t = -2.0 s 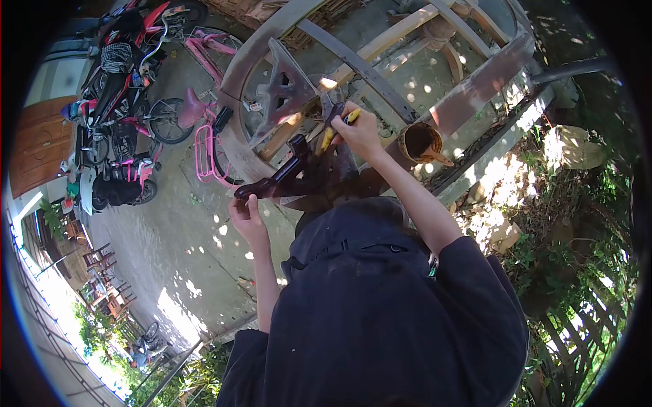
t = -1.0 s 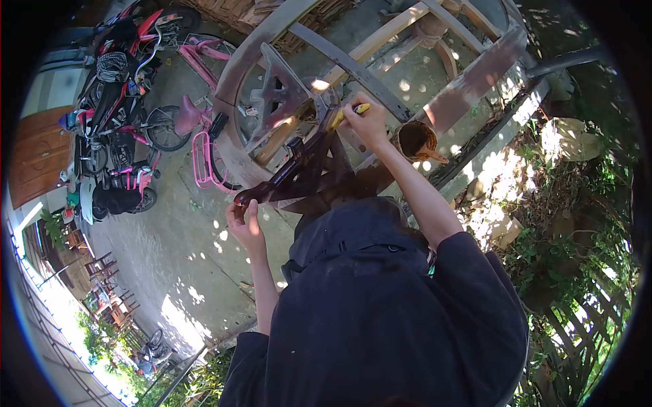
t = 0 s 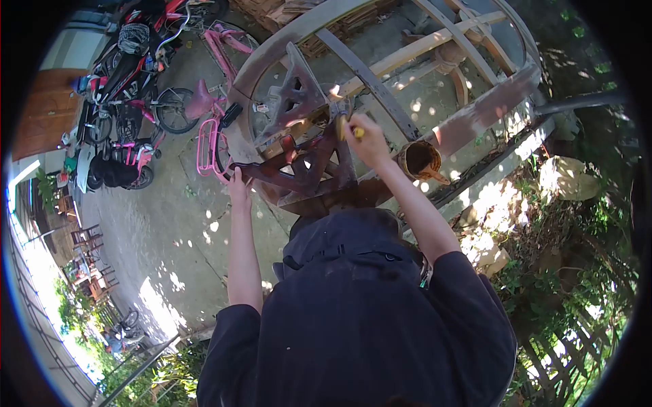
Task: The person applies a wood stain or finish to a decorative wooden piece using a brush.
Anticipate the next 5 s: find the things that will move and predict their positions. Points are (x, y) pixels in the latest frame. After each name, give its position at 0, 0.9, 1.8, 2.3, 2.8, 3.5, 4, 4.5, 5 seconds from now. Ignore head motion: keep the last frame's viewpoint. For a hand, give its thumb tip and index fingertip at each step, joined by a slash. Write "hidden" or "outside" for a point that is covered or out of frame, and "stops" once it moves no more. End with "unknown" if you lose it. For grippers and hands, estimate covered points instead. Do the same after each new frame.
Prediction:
yellow-handled paintbrush: (346, 128) (308, 196) (298, 163) (272, 189) (321, 214) (273, 206) (273, 200) (285, 178) (270, 210)
carved triangular wooden bracket: (304, 166) (303, 175) (297, 179) (280, 177) (282, 180) (281, 178) (281, 176) (280, 180) (275, 182)
left hand: (235, 167)/(241, 165) (250, 190)/(249, 189) (256, 202)/(258, 200) (253, 200)/(251, 197) (298, 173)/(294, 166) (238, 177)/(232, 171) (259, 200)/(260, 197) (258, 200)/(261, 196) (251, 198)/(258, 197)
right hand: (346, 128)/(352, 126) (313, 201)/(314, 196) (298, 168)/(295, 163) (274, 192)/(275, 186) (322, 215)/(326, 211) (275, 211)/(274, 206) (276, 216)/(269, 211) (281, 189)/(280, 187) (272, 210)/(275, 206)

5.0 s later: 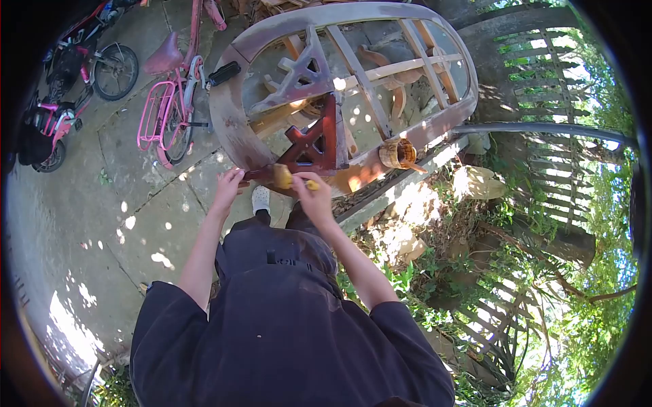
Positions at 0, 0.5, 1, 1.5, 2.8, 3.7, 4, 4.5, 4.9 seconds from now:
yellow-handled paintbrush: (291, 180) (284, 178) (360, 173) (285, 185) (407, 165) (351, 178) (388, 192) (407, 164) (439, 190)
carved triangular wooden bracket: (312, 149) (312, 151) (310, 151) (315, 149) (327, 150) (300, 164) (362, 127) (372, 104) (362, 100)
left hand: (241, 171)/(245, 171) (241, 173)/(246, 172) (244, 175)/(246, 172) (257, 183)/(257, 165) (199, 161)/(212, 171) (186, 164)/(200, 168) (238, 98)/(244, 113) (340, 43)/(317, 40) (349, 69)/(336, 52)
right hand: (296, 179)/(296, 177) (278, 182)/(280, 180) (363, 167)/(364, 166) (283, 185)/(286, 181) (433, 167)/(427, 164) (360, 170)/(358, 170) (402, 189)/(398, 188) (412, 161)/(408, 158) (444, 188)/(441, 186)

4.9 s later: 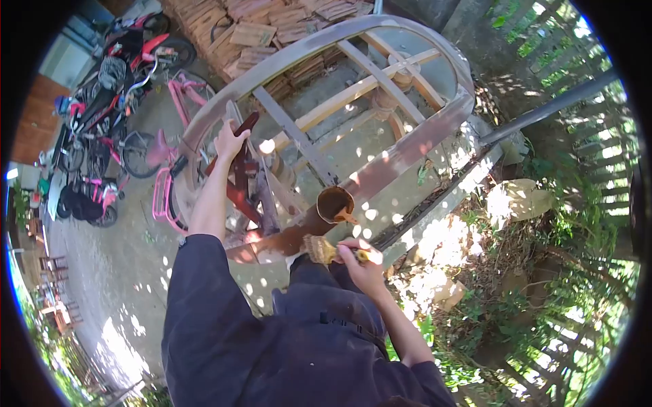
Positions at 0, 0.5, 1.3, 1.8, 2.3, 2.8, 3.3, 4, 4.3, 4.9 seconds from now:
yellow-handled paintbrush: (334, 252) (420, 197) (442, 114) (522, 121) (526, 100) (512, 83) (515, 79) (516, 78) (515, 79) (510, 76)
carved triangular wooden bracket: (237, 171) (237, 166) (275, 118) (391, 61) (422, 65) stops
left hand: (249, 135)/(235, 124) (235, 182)/(236, 187) (270, 130)/(273, 138) (398, 62)/(397, 66) (427, 62)/(424, 65) (423, 67)/(419, 71) (437, 79)/(416, 72) stops
right hand: (343, 249)/(341, 246) (449, 193)/(446, 193) (455, 105)/(450, 108) (534, 119)/(531, 121) (536, 98)/(535, 100) (520, 79)/(519, 81) (523, 75)/(521, 78) (524, 74)/(522, 76) (523, 75)/(521, 76) (516, 71)/(515, 73)

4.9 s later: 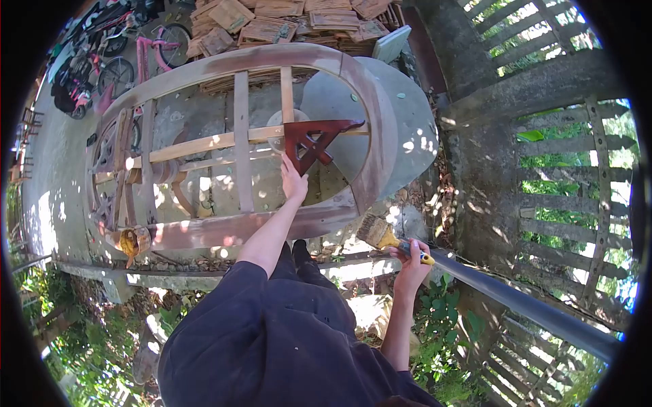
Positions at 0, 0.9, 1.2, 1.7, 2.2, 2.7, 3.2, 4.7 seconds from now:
yellow-handled paintbrush: (393, 241) (220, 168) (131, 194) (107, 222) (101, 244) (110, 247) (113, 248) (85, 229)
left hand: (305, 176)/(280, 153) (94, 228)/(91, 227) (98, 224)/(99, 226) (98, 245)/(108, 251) (92, 215)/(91, 210) (88, 215)/(87, 210) (90, 205)/(94, 210) (88, 214)/(91, 212)
right hand: (416, 242)/(412, 241) (230, 158)/(237, 155) (129, 181)/(135, 180) (104, 214)/(109, 213) (100, 241)/(105, 240) (108, 243)/(111, 241) (110, 244)/(114, 245) (83, 228)/(87, 229)

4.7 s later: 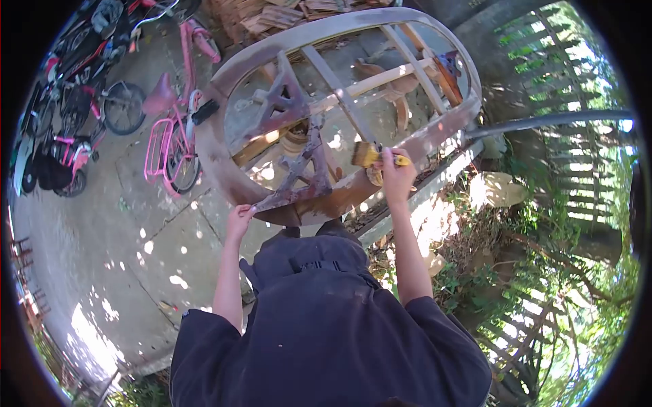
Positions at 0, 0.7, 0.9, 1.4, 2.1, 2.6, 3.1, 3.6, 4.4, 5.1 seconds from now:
yellow-handled paintbrush: (377, 157) (291, 184) (309, 161) (322, 154) (317, 154) (317, 154) (316, 154) (326, 154) (324, 150) (329, 143)
left hand: (255, 207)/(250, 207) (254, 208)/(252, 208) (255, 208)/(252, 208) (253, 207)/(252, 218) (237, 234)/(245, 241) (256, 278)/(261, 278) (245, 260)/(251, 259) (291, 248)/(284, 243) (264, 205)/(250, 212) (262, 203)/(249, 210)
right hand: (386, 150)/(385, 152) (293, 186)/(293, 182) (310, 154)/(310, 154) (331, 145)/(330, 146) (327, 148)/(328, 151) (326, 148)/(327, 150) (326, 149)/(327, 152) (333, 145)/(335, 150) (328, 140)/(332, 144) (333, 134)/(333, 138)

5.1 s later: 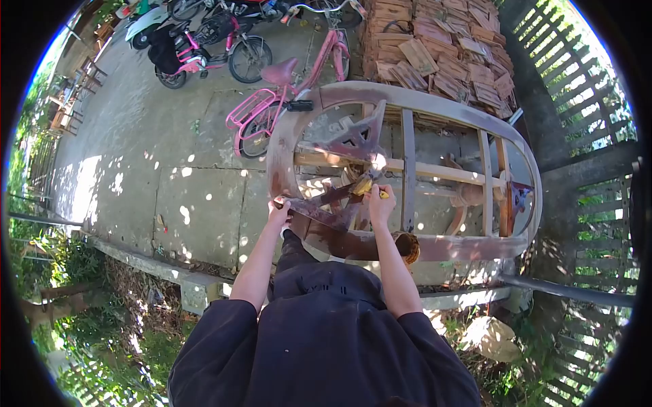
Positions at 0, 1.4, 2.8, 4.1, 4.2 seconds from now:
yellow-handled paintbrush: (369, 188) (372, 203) (371, 203) (381, 204) (371, 218)
right hand: (376, 183)/(374, 187) (375, 194)/(377, 197) (381, 202)/(378, 196) (386, 210)/(381, 203) (381, 216)/(376, 209)

